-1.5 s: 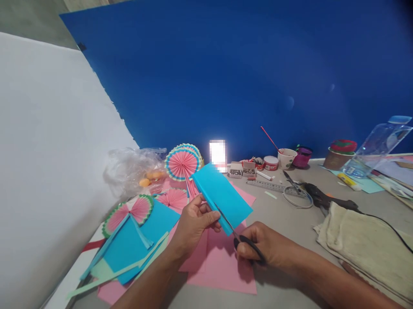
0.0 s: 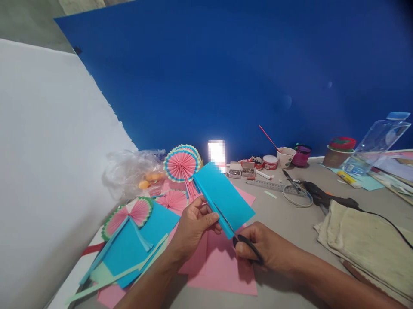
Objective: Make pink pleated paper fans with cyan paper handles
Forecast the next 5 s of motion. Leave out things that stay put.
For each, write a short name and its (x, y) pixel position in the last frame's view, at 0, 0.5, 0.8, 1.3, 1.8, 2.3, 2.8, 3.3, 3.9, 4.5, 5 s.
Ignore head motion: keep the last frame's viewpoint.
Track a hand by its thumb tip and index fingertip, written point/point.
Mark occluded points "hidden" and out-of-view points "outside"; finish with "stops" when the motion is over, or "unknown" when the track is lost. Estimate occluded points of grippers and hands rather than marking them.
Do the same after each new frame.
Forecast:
folded cyan paper sheet: (224, 198) (221, 201) (224, 202) (226, 203) (224, 206) (224, 205) (224, 207) (224, 208) (227, 210) (229, 212) (232, 215)
left hand: (223, 213)/(217, 202) (224, 216)/(220, 201) (225, 218)/(221, 203) (227, 219)/(223, 205) (217, 205)/(212, 197) (213, 203)/(211, 196) (216, 206)/(212, 198) (217, 208)/(214, 199) (220, 211)/(217, 201) (223, 213)/(221, 202) (226, 217)/(225, 199)
right hand: (237, 255)/(249, 269) (230, 252)/(248, 265) (230, 252)/(246, 264) (230, 251)/(246, 266) (228, 259)/(247, 264) (230, 259)/(248, 266) (229, 256)/(245, 269) (228, 256)/(245, 268) (228, 256)/(244, 256) (231, 252)/(240, 258) (231, 250)/(232, 245)

